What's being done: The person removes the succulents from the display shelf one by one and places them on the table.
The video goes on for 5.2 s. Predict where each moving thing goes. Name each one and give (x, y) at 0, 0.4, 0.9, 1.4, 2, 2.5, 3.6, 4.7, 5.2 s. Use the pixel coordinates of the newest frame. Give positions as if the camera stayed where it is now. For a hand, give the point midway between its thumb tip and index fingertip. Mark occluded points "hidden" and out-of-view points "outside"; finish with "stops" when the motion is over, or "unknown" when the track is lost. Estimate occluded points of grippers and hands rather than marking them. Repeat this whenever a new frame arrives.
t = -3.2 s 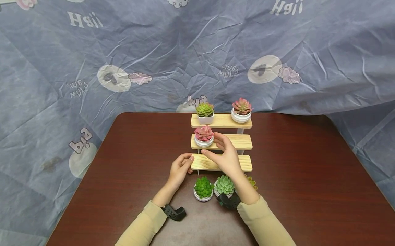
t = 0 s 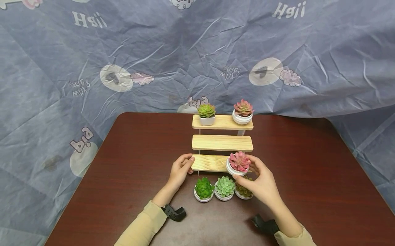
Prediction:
pink succulent in round white pot: (238, 164) (255, 168) (269, 175) (271, 182) (268, 185) (267, 187) stops
right hand: (243, 167) (259, 170) (274, 177) (276, 185) (273, 188) (272, 190) (273, 186) (263, 162) (249, 153)

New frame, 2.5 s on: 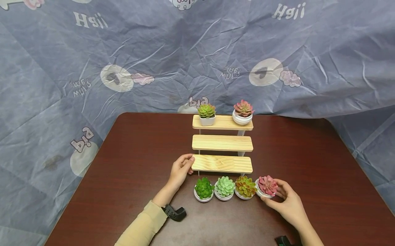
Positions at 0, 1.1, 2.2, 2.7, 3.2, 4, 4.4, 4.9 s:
right hand: (272, 190) (273, 186) (263, 162) (249, 153) (236, 144) (226, 127) (226, 125) (223, 123)

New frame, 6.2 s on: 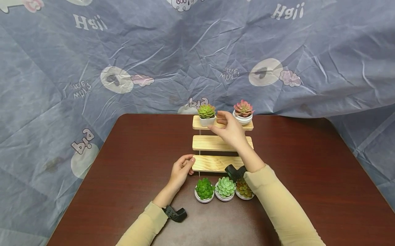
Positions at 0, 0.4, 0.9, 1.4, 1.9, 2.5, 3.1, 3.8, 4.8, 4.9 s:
yellow-green succulent in square white pot: (207, 115) (207, 115) (207, 115) (206, 116) (208, 121) (218, 135) (237, 149) (256, 158) (269, 161) (269, 162)
right hand: (218, 118) (214, 116) (213, 115) (214, 118) (216, 124) (225, 137) (243, 151) (261, 160) (276, 162) (276, 163)

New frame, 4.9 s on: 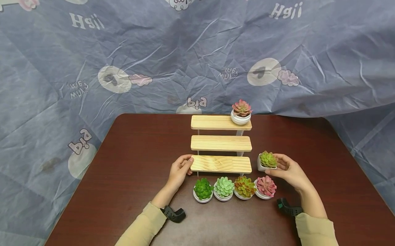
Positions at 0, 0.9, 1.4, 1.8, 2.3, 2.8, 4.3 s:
right hand: (274, 163) (268, 164) (272, 163) (273, 150) (266, 133) (256, 120) (251, 116)

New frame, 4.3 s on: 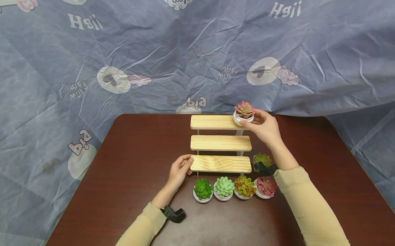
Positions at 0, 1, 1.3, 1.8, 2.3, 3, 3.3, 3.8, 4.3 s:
red-green succulent in round white pot: (244, 114) (266, 123) (266, 128) (266, 135) (262, 140) (259, 141) stops
right hand: (250, 115) (272, 126) (273, 131) (273, 138) (270, 142) (267, 143) stops

